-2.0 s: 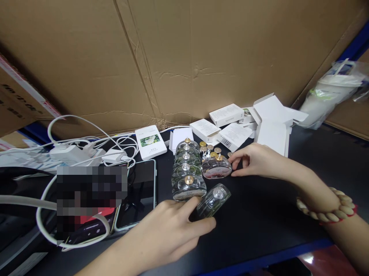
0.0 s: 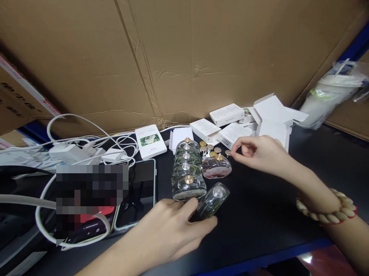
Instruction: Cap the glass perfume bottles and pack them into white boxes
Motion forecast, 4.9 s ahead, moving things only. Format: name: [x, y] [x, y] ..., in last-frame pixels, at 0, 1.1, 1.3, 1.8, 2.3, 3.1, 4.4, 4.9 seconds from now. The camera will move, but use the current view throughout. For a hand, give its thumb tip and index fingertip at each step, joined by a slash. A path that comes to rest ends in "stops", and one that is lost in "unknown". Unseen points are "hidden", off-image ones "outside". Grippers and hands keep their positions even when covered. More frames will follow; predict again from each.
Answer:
clear glass perfume bottle with silver neck: [212, 201] [220, 174] [219, 174] [218, 167] stops
pinkish glass perfume bottle with gold neck: [217, 166] [217, 166] [217, 160] [214, 154] stops
clear glass perfume bottle with gold neck: [189, 186] [189, 186] [189, 186] [189, 186] [189, 186] [194, 190] [197, 186] [197, 188]
left hand: [198, 225]/[213, 220] [194, 231]/[209, 217] [198, 233]/[211, 218] [202, 232]/[206, 218] [191, 203]/[160, 194] [188, 202]/[173, 200] [187, 198]/[182, 212] [186, 196]/[186, 204]
right hand: [233, 156]/[235, 159] [221, 182]/[212, 145] [213, 187]/[204, 149] [211, 175]/[210, 142] [232, 141]/[225, 135] [227, 150]/[223, 155] [235, 169]/[226, 164] [221, 180]/[211, 143]

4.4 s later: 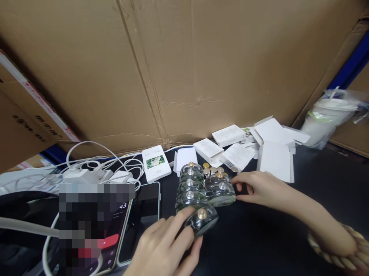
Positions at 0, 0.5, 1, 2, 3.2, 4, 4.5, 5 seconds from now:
clear glass perfume bottle with silver neck: [221, 193] [221, 193] [223, 189] [313, 145] [300, 159] stops
pinkish glass perfume bottle with gold neck: [219, 180] [219, 180] [223, 178] [329, 141] hidden [308, 158] stops
clear glass perfume bottle with gold neck: [202, 219] [202, 222] [204, 224] [205, 225] [204, 227] [204, 224] [211, 240] [213, 240]
left hand: [192, 234]/[187, 251] [192, 232]/[191, 241] [197, 233]/[191, 245] [206, 251]/[191, 271] [203, 254]/[201, 254] [202, 237]/[199, 212] [224, 273]/[195, 262] outside/[208, 206]
right hand: [240, 196]/[231, 191] [226, 211]/[215, 170] [215, 205]/[217, 179] [298, 142]/[319, 132] [266, 152]/[263, 149] [213, 195]/[205, 187] [212, 196]/[207, 188] [215, 194]/[209, 193]

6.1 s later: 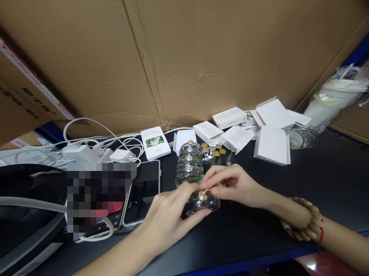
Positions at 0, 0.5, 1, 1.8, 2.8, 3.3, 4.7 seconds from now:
gold cylindrical cap: [216, 156] [216, 156] [216, 156] [216, 156] [216, 156] [215, 157] [210, 188]
right hand: [210, 193]/[199, 190] [207, 200]/[198, 193] [206, 195]/[201, 192] [205, 199]/[200, 203] [223, 152]/[217, 149] [218, 160]/[212, 155] [212, 185]/[208, 177]

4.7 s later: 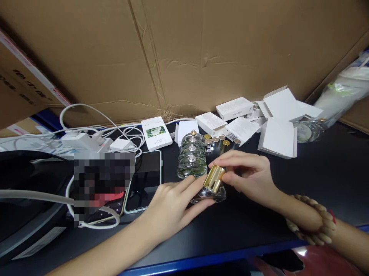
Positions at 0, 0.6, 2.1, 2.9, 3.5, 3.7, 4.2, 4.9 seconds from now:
clear glass perfume bottle with gold neck: [210, 194] [211, 194] [210, 193] [210, 191] [210, 192] [210, 191] [211, 191] [231, 189]
gold cylindrical cap: [214, 179] [216, 184] [212, 180] [212, 180] [212, 181] [210, 180] [210, 182] [228, 180]
left hand: [214, 199]/[210, 183] [214, 198]/[211, 182] [212, 199]/[211, 180] [213, 198]/[209, 179] [208, 198]/[207, 179] [210, 199]/[207, 182] [212, 200]/[199, 189] [198, 191]/[191, 194]
right hand: [217, 175]/[213, 166] [218, 178]/[214, 168] [216, 183]/[211, 182] [214, 197]/[208, 185] [216, 205]/[210, 187] [214, 206]/[209, 188] [212, 201]/[201, 172] [224, 196]/[213, 185]

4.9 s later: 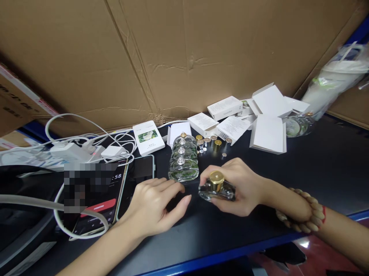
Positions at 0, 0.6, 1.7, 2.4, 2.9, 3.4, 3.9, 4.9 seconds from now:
clear glass perfume bottle with gold neck: [217, 190] [245, 145] [243, 142] stops
clear glass perfume bottle with silver neck: [183, 169] [183, 169] [183, 169] [184, 169] [186, 173] [196, 179] [205, 186] [200, 184]
gold cylindrical cap: [216, 181] [248, 127] [252, 127] stops
small silver spray nozzle: [224, 156] [224, 156] [224, 156] [224, 156] [221, 155] [218, 154] [200, 172] [203, 176]
left hand: [186, 194]/[182, 197] [189, 193]/[183, 203] [174, 172]/[170, 163] [177, 173]/[174, 162] [178, 174]/[180, 164] [186, 184]/[190, 170] [192, 195]/[199, 175] [191, 193]/[196, 177]
right hand: [213, 197]/[203, 187] [235, 138]/[244, 132] [223, 145]/[221, 143] [226, 154]/[222, 153] [213, 159]/[208, 150] [217, 155]/[214, 155] [203, 171]/[191, 168] [204, 188]/[192, 170]

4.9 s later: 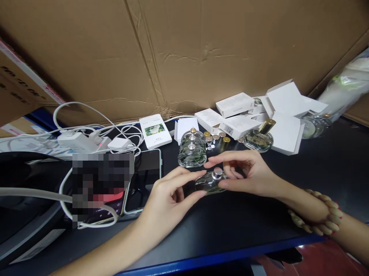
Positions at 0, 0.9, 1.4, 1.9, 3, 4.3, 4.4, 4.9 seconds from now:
gold cylindrical cap: [225, 143] [225, 143] [225, 143] [225, 143] [225, 143] [227, 144] [227, 142] [223, 174]
right hand: [217, 186]/[206, 167] [220, 173]/[211, 174] [217, 179]/[211, 177] [215, 182]/[214, 182] [217, 182]/[216, 180] [227, 147]/[223, 142] [228, 143]/[224, 138] [228, 173]/[221, 173]

